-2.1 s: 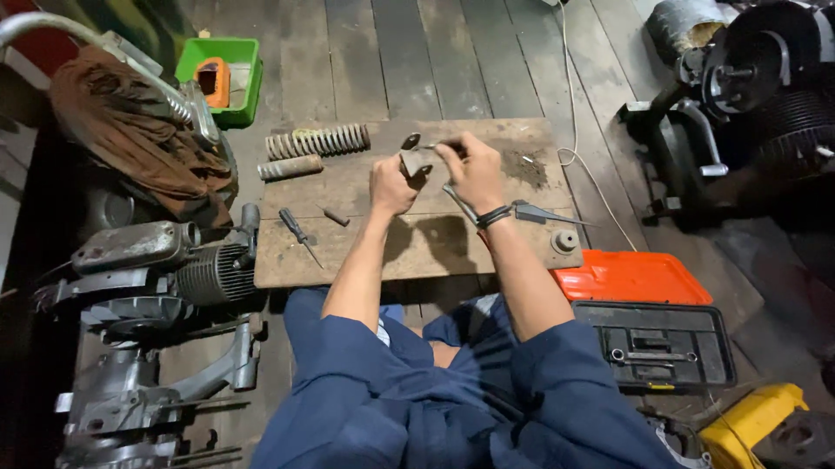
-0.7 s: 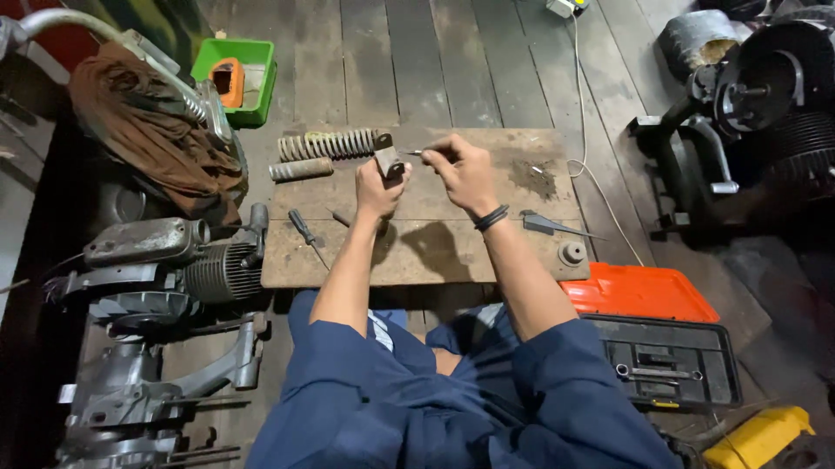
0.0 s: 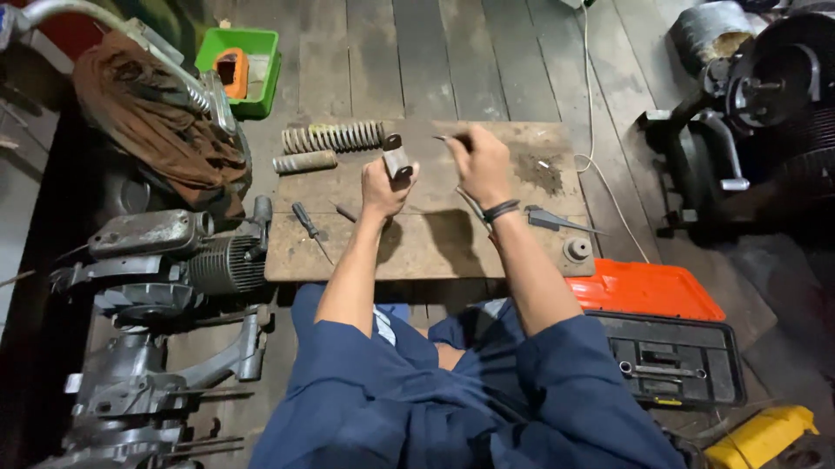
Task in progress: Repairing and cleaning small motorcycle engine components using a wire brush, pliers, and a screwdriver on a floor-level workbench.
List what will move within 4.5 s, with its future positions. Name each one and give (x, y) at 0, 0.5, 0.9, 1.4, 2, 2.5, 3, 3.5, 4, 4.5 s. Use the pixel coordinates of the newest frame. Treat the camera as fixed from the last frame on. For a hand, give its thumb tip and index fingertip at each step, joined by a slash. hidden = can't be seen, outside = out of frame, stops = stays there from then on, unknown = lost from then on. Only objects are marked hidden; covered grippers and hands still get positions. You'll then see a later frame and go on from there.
small thin metal scraping tool: (451, 139) (429, 154) (430, 151) (434, 137) (448, 125) (435, 140) (432, 148) (429, 149) (450, 133) (446, 129)
left hand: (416, 167)/(397, 177) (417, 169)/(402, 174) (423, 172)/(410, 173) (427, 173)/(413, 174) (424, 174)/(410, 176) (428, 173)/(414, 173) (426, 172)/(409, 173) stops
right hand: (443, 139)/(455, 140) (421, 154)/(421, 140) (423, 151)/(428, 145) (434, 138)/(435, 135) (447, 127)/(449, 128) (436, 139)/(440, 138) (432, 144)/(439, 148) (427, 149)/(429, 146) (446, 133)/(447, 132) (443, 131)/(447, 131)

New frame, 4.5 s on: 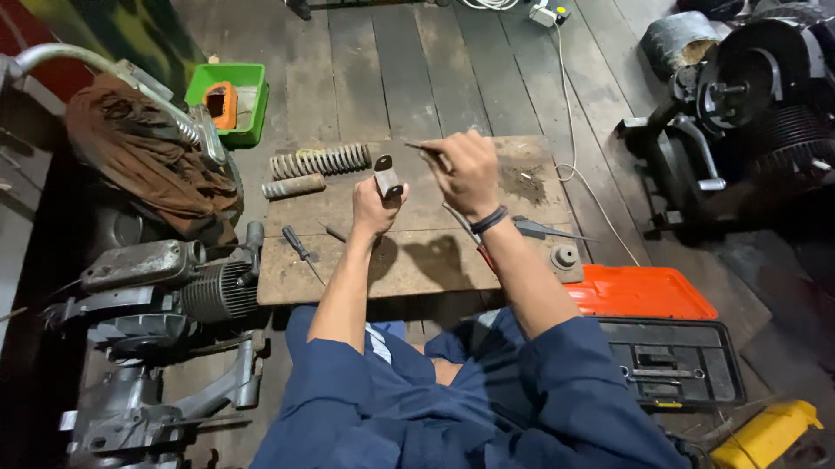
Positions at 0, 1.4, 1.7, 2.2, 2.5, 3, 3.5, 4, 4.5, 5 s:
small thin metal scraping tool: (424, 149) (407, 171) (405, 172) (412, 167) (413, 163) (418, 149) (419, 153) (406, 166) (401, 175) (414, 156)
right hand: (421, 151)/(425, 151) (405, 169)/(409, 168) (404, 168)/(407, 166) (409, 164)/(411, 163) (411, 160)/(412, 159) (418, 151)/(419, 148) (414, 153)/(415, 154) (407, 164)/(408, 162) (397, 174)/(403, 169) (411, 160)/(414, 157)

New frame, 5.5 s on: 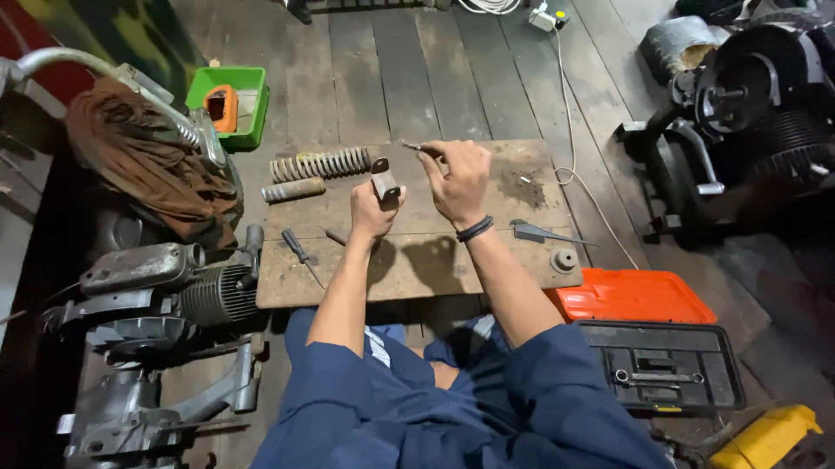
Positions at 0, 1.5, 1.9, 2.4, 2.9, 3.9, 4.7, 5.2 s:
small thin metal scraping tool: (420, 149) (416, 159) (399, 172) (395, 175) (443, 169) (420, 171) (426, 170) (413, 169)
right hand: (419, 152)/(423, 149) (411, 161)/(414, 158) (397, 173)/(401, 167) (392, 176)/(396, 169) (435, 172)/(450, 170) (417, 174)/(425, 171) (416, 172)/(423, 168) (404, 170)/(410, 166)

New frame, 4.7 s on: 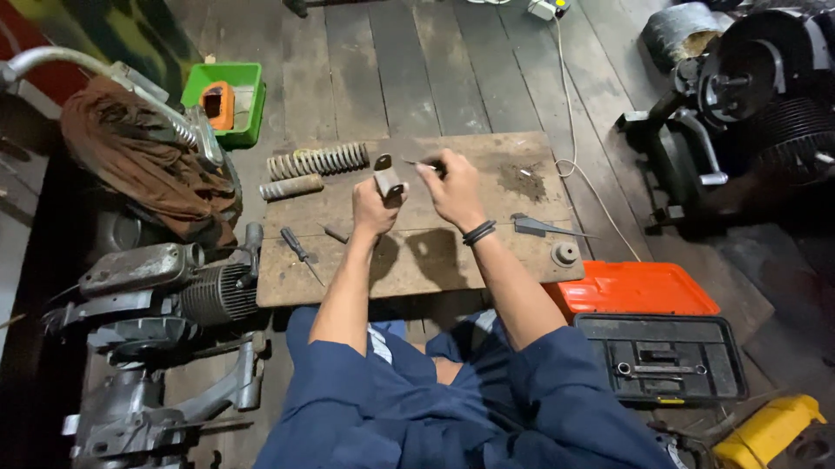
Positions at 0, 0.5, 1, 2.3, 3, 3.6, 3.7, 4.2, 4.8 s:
small thin metal scraping tool: (424, 164) (411, 163) (423, 158) (417, 159) (403, 172) (434, 153) (411, 175) (407, 156) (415, 153)
right hand: (414, 166)/(421, 162) (402, 165)/(408, 160) (416, 160)/(419, 157) (402, 160)/(409, 157) (398, 173)/(407, 168) (427, 154)/(431, 150) (401, 177)/(406, 171) (404, 157)/(407, 154) (407, 154)/(409, 151)

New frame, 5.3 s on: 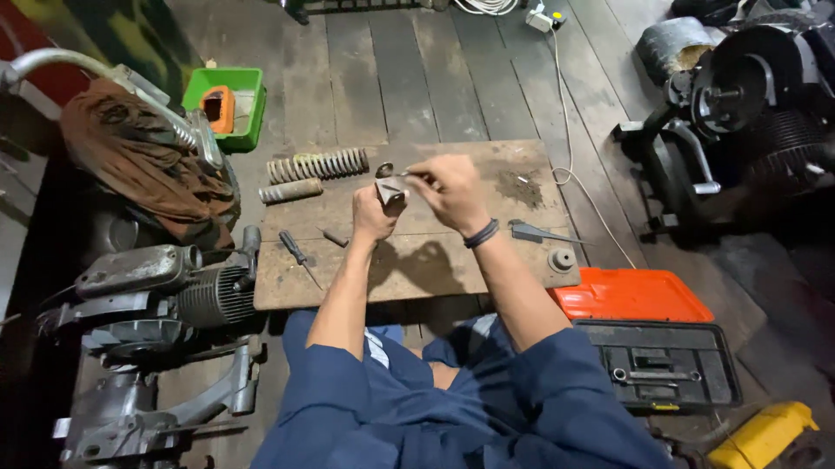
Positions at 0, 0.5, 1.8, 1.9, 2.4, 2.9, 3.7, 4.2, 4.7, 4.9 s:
small thin metal scraping tool: (411, 173) (421, 158) (413, 167) (428, 159) (440, 154) (417, 164) (427, 160) (405, 174) (408, 170) (400, 175)
left hand: (409, 196)/(391, 199) (403, 196)/(390, 201) (406, 193)/(391, 198) (402, 194)/(388, 199) (396, 189)/(380, 197) (392, 190)/(378, 198) (394, 190)/(379, 201) (398, 191)/(385, 195) stops
right hand: (404, 176)/(410, 171) (414, 157)/(415, 156) (408, 166)/(413, 163) (423, 162)/(427, 158) (428, 157)/(433, 152) (412, 166)/(414, 163) (424, 162)/(427, 161) (402, 178)/(401, 174) (406, 172)/(406, 167) (398, 179)/(402, 175)

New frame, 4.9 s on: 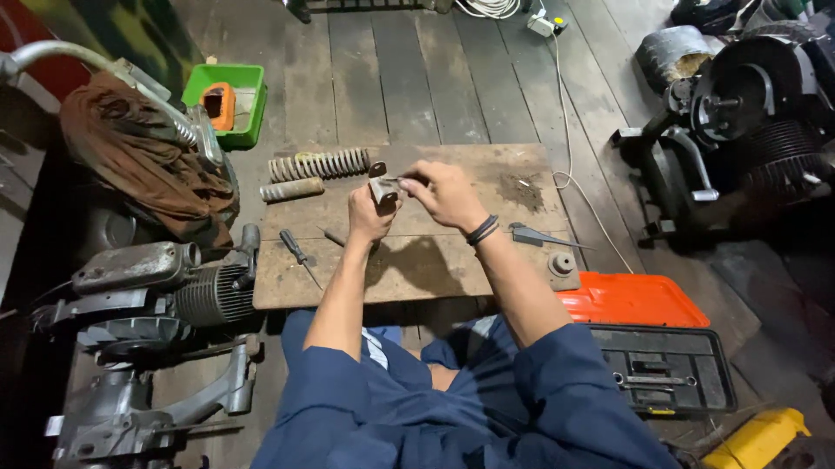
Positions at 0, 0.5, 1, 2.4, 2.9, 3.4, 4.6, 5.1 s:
metal shock absorber body with U-shaped bracket: (382, 188) (386, 187) (384, 188) (386, 189) (388, 190) (388, 191) (394, 187) (416, 186)
small thin metal scraping tool: (403, 179) (427, 159) (410, 167) (430, 159) (408, 180) (433, 151) (417, 177) (464, 147)
left hand: (402, 198)/(384, 200) (402, 194)/(387, 200) (401, 198)/(388, 201) (401, 195)/(386, 203) (407, 197)/(389, 201) (404, 200)/(389, 204) (411, 196)/(397, 197) (428, 204)/(413, 198)
right hand: (401, 182)/(405, 178) (412, 160)/(410, 159) (409, 169)/(408, 164) (419, 158)/(419, 156) (402, 183)/(403, 177) (434, 156)/(433, 152) (417, 180)/(418, 175) (466, 151)/(466, 147)

